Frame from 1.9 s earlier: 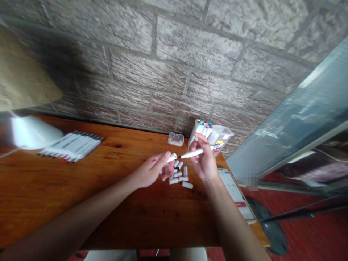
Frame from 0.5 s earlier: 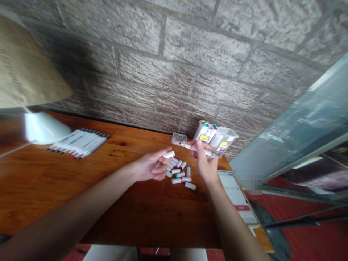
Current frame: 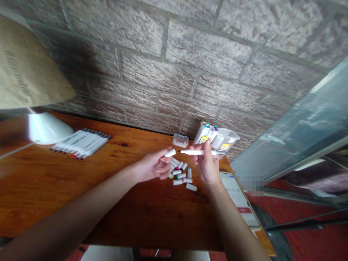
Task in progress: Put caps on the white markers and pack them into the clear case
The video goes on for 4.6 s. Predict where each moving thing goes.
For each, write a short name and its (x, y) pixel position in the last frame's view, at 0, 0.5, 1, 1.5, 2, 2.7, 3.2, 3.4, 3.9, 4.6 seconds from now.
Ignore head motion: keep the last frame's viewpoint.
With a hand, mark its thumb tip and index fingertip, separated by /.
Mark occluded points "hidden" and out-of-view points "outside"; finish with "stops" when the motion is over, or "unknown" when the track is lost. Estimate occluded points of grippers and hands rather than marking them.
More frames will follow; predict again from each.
white marker: (198, 152) (197, 151) (194, 148) (199, 147) (203, 146) (190, 150) (199, 147) (201, 147) (201, 147) (197, 148)
white marker cap: (171, 153) (171, 151) (173, 145) (176, 148) (177, 149) (173, 154) (173, 154) (173, 151) (174, 154) (172, 156)
left hand: (173, 147)/(163, 161) (175, 145)/(167, 161) (175, 146)/(174, 152) (177, 150)/(176, 153) (180, 155)/(179, 152) (178, 159)/(177, 159) (176, 158)/(175, 156) (175, 156)/(175, 151) (176, 159)/(177, 154) (174, 160)/(173, 156)
right hand: (208, 140)/(197, 149) (203, 138)/(195, 147) (194, 142)/(193, 141) (203, 137)/(195, 142) (196, 142)/(195, 142) (180, 151)/(181, 150) (190, 144)/(192, 157) (192, 142)/(192, 155) (195, 141)/(196, 154) (191, 144)/(191, 155)

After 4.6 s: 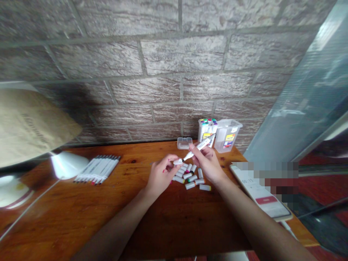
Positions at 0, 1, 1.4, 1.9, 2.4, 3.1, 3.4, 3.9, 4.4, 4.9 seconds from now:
white marker: (197, 149) (199, 147) (195, 149) (198, 148) (198, 148) (198, 148) (198, 148) (195, 149) (191, 152) (192, 154)
right hand: (190, 146)/(194, 156) (192, 144)/(189, 150) (189, 148)/(187, 151) (191, 145)/(189, 148) (191, 147)/(189, 148) (191, 145)/(190, 147) (192, 146)/(189, 147) (188, 147)/(188, 148) (182, 153)/(183, 153) (180, 158)/(178, 155)

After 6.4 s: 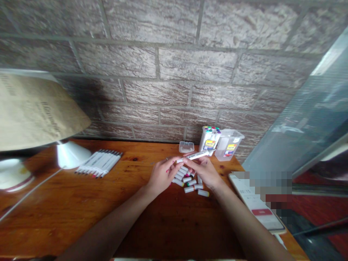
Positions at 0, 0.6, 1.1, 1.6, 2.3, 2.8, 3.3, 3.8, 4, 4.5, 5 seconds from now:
white marker: (195, 156) (194, 153) (196, 154) (195, 150) (199, 146) (198, 146) (200, 150) (192, 155) (193, 154) (195, 153) (177, 161)
white marker cap: (181, 160) (180, 159) (180, 160) (184, 161) (194, 160) hidden hidden hidden hidden hidden (184, 175)
left hand: (181, 165)/(183, 161) (180, 163)/(182, 159) (182, 165)/(183, 159) (183, 166)/(184, 163) (183, 166)/(184, 164) (182, 165)/(183, 164) (182, 165)/(182, 165) (182, 166)/(183, 165) (182, 165)/(182, 166) (180, 162)/(183, 165) (176, 152)/(177, 156)
right hand: (184, 160)/(183, 158) (188, 157)/(183, 155) (183, 162)/(181, 158) (185, 157)/(185, 161) (193, 151)/(187, 150) (197, 147)/(191, 145) (200, 146)/(192, 147) (192, 150)/(190, 160) (193, 150)/(191, 161) (195, 149)/(192, 159) (184, 165)/(181, 166)

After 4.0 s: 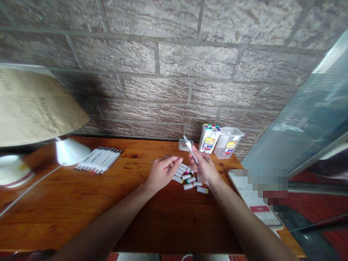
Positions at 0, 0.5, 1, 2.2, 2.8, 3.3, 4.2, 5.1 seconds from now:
white marker: (192, 152) (194, 151) (176, 159) (174, 169) (176, 173) (176, 172) (178, 171) (181, 166)
white marker cap: hidden hidden (184, 172) (166, 183) (167, 185) (166, 186) hidden hidden
white marker cap with yellowish end: (186, 177) (186, 177) hidden (195, 150) (192, 152) (188, 155) stops
left hand: (181, 162)/(182, 163) (179, 159)/(182, 162) (176, 150)/(177, 154) (183, 157)/(179, 163) (188, 165)/(185, 168) (187, 165)/(186, 168) stops
right hand: (192, 147)/(190, 158) (194, 146)/(191, 156) (183, 162)/(180, 164) (198, 149)/(198, 144) (195, 151)/(196, 144) (194, 153)/(191, 146) (185, 162)/(185, 157) (184, 163)/(185, 164)

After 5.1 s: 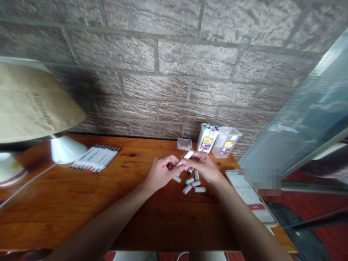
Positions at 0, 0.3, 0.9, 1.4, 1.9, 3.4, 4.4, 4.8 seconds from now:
white marker: (179, 165) (184, 158) (182, 156) (186, 157) (191, 162) (192, 158) (191, 148) (192, 150)
white marker cap: hidden hidden hidden hidden (182, 171) (183, 166) (179, 158) (179, 158)
white marker cap with yellowish end: (189, 155) (194, 148) (192, 147) (193, 144) (199, 152) (201, 150) (203, 138) (205, 142)
left hand: (185, 167)/(181, 167) (183, 163)/(183, 164) (182, 162)/(182, 161) (185, 168)/(185, 170) (187, 174)/(180, 176) (182, 166)/(182, 165) (180, 162)/(181, 156) (180, 163)/(179, 158)
right hand: (182, 162)/(183, 163) (188, 153)/(187, 155) (184, 157)/(183, 149) (187, 154)/(185, 151) (213, 143)/(191, 152) (209, 140)/(197, 145) (188, 152)/(189, 149) (189, 151)/(185, 148)

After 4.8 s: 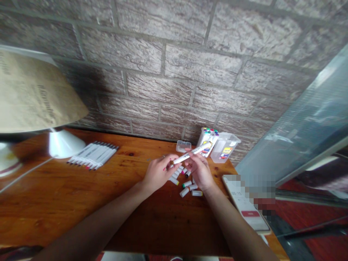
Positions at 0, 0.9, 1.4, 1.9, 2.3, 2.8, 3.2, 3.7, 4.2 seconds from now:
white marker: (191, 153) (192, 154) (194, 150) (232, 143) (232, 136) (214, 124) hidden hidden hidden
white marker cap: (178, 160) (178, 161) (181, 153) hidden hidden hidden hidden hidden hidden
white marker cap with yellowish end: (206, 146) (207, 146) (209, 147) (244, 146) (243, 136) hidden hidden hidden hidden
left hand: (179, 165)/(178, 160) (179, 165)/(179, 161) (176, 160)/(176, 155) (175, 159)/(176, 156) (174, 158)/(175, 155) (174, 159)/(175, 156) (175, 159)/(176, 157) (173, 158)/(174, 155) (167, 152)/(167, 153)
right hand: (189, 154)/(185, 150) (190, 153)/(185, 151) (200, 147)/(199, 147) (231, 140)/(233, 137) (231, 133)/(228, 136) (211, 125)/(213, 122) (207, 130)/(209, 131) (214, 124)/(211, 128) (195, 146)/(197, 160)

